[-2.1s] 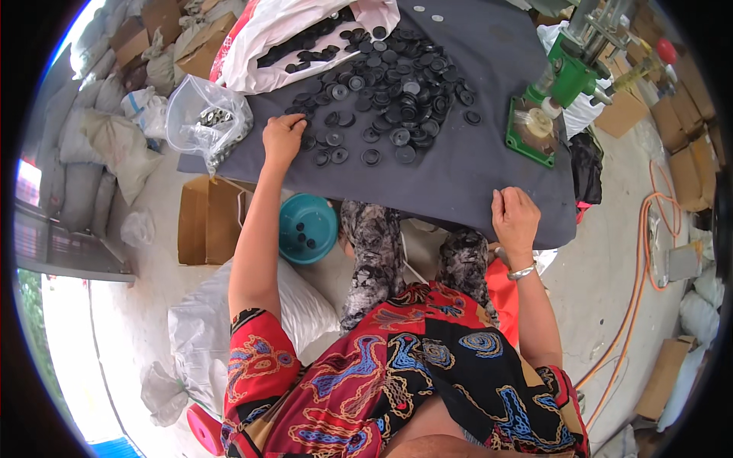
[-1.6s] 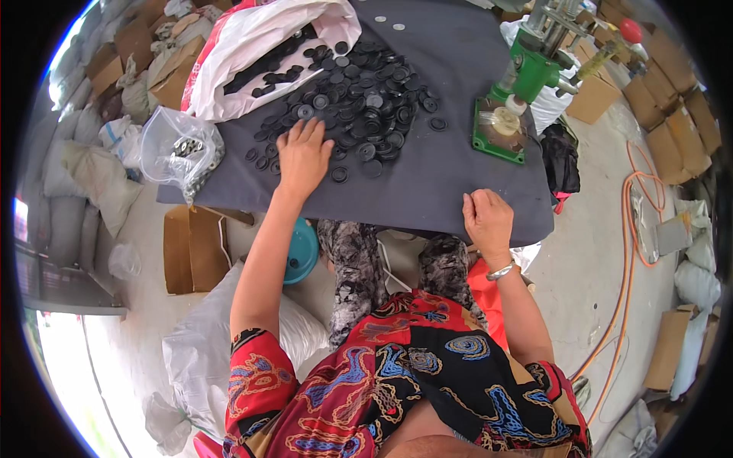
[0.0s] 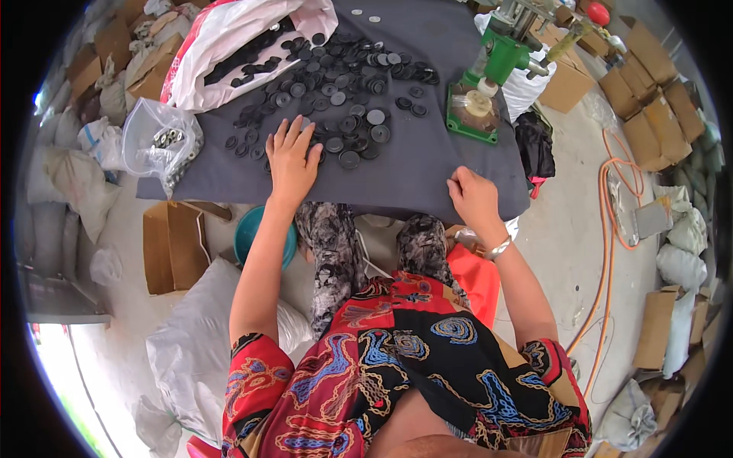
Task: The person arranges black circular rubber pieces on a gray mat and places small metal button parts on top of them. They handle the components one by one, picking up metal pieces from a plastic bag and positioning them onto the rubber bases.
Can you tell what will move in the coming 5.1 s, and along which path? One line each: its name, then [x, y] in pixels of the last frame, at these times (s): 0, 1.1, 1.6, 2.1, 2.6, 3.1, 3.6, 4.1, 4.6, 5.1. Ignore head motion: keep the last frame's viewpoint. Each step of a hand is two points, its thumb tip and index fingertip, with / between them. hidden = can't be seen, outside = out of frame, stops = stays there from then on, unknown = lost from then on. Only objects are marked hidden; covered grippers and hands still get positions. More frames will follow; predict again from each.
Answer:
left hand: [320, 147]/[313, 124] [330, 158]/[334, 142] [339, 145]/[334, 136] [329, 143]/[325, 141] [356, 176]/[361, 163] [292, 145]/[275, 132] [291, 149]/[275, 137] stops
right hand: [449, 183]/[459, 182] [402, 179]/[407, 165] [372, 154]/[374, 142] [383, 150]/[382, 144] [408, 139]/[408, 135] [384, 138]/[389, 123] [393, 125]/[394, 109] [394, 102]/[397, 103] [390, 116]/[382, 105] [411, 112]/[412, 96]

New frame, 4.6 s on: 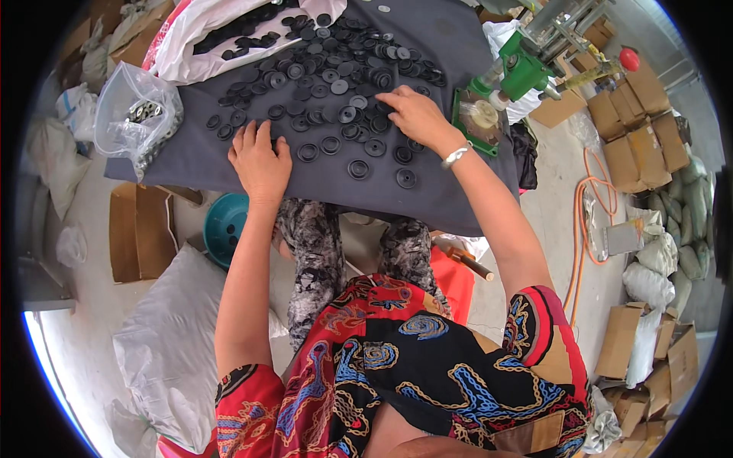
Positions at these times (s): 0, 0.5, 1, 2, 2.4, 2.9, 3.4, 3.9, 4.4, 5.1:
black rubber disc: [374, 148] [374, 148] [374, 148] [356, 153] [349, 156] [304, 165] stops
left hand: [278, 139]/[266, 122] [278, 141]/[267, 122] [278, 140]/[266, 123] [279, 143]/[275, 128] [294, 153]/[301, 141] [276, 145]/[276, 132] [276, 145]/[275, 134] [275, 145]/[273, 133] [273, 144]/[272, 132] [285, 145]/[286, 132]
right hand: [391, 114]/[383, 101] [415, 114]/[417, 96] [429, 145]/[431, 134] [351, 138]/[348, 128] [342, 147]/[341, 138] [333, 126]/[325, 109] [352, 125]/[347, 106] [329, 128]/[325, 108] [345, 137]/[344, 121] [327, 129]/[321, 113]

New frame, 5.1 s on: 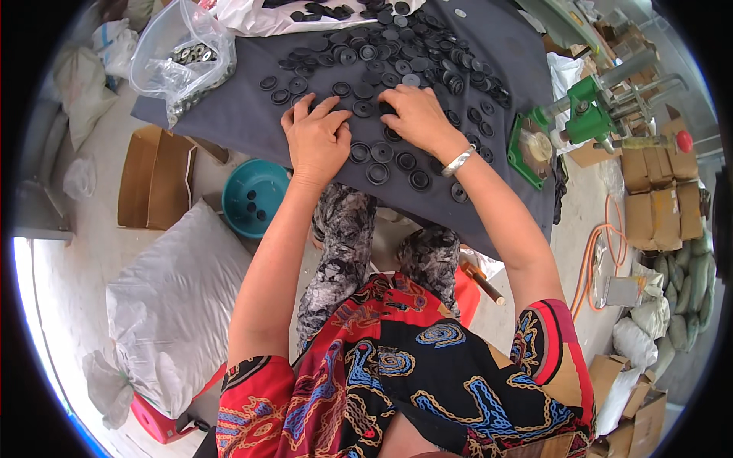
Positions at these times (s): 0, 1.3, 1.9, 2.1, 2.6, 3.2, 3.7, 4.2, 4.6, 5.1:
left hand: [340, 126]/[344, 112] [272, 108]/[260, 99] unknown
right hand: [386, 119]/[383, 101] [348, 118]/[351, 102] [346, 110]/[347, 100] [321, 110]/[322, 100] [321, 84]/[320, 82] [276, 109]/[280, 83] [308, 71]/[297, 60] [311, 64]/[304, 55] [306, 61]/[302, 50] [313, 67]/[317, 51]

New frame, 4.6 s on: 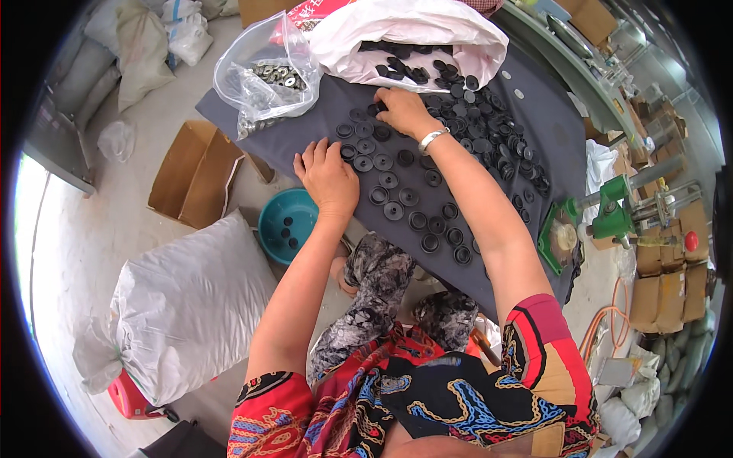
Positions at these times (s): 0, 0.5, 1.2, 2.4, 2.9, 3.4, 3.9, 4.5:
left hand: [338, 160]/[337, 144] [339, 159]/[338, 144] [338, 159]/[335, 143] [339, 158]/[338, 145] [339, 159]/[338, 145] [338, 158]/[333, 140] stops
right hand: [379, 114]/[377, 101] [386, 123]/[392, 108] [427, 110]/[421, 105] [398, 120]/[406, 106] [399, 122]/[403, 107] [376, 125]/[376, 113] [349, 135]/[354, 111] [424, 130]/[420, 116]

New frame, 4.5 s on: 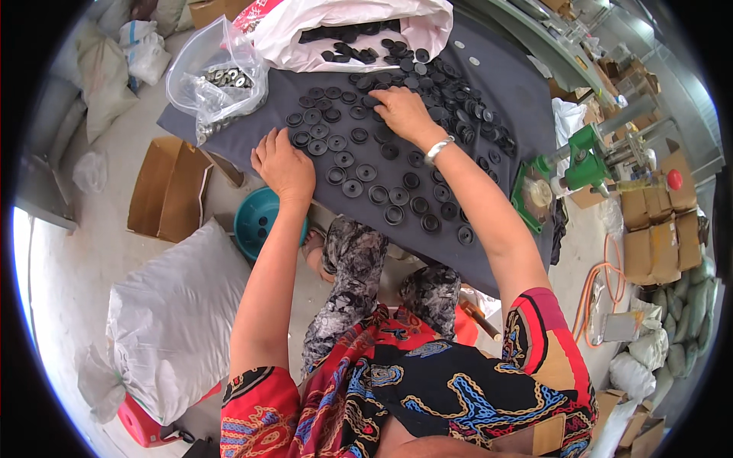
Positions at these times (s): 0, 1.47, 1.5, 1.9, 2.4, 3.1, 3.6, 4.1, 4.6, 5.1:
right hand: [379, 107]/[372, 95] [384, 141]/[386, 129] [383, 141]/[385, 129] [384, 130]/[387, 120] [391, 169]/[389, 156] [400, 129]/[402, 121] [411, 117]/[411, 110] [431, 117]/[428, 112] [433, 142]/[429, 130] [433, 125]/[430, 122]

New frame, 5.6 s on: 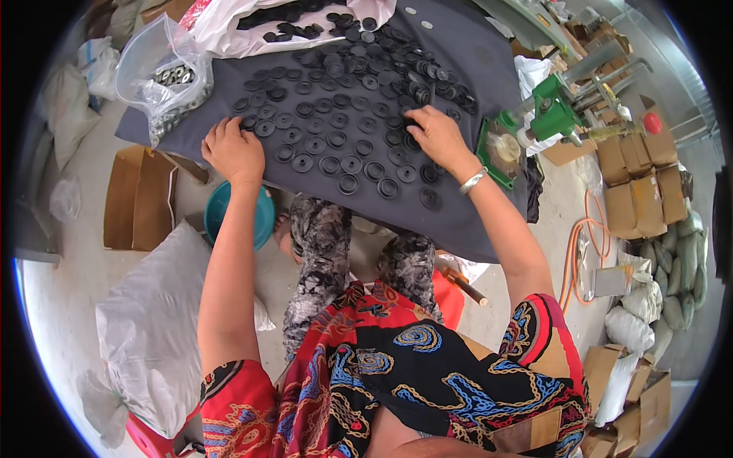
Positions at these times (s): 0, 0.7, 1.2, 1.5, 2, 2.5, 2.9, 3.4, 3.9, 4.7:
right hand: [411, 128]/[410, 120] [418, 126]/[411, 118] [422, 123]/[426, 106] [431, 130]/[439, 115] [427, 127]/[432, 110] [426, 125]/[429, 100] [429, 126]/[430, 113] [424, 128]/[409, 119] [437, 130]/[421, 120] [485, 157]/[480, 143]

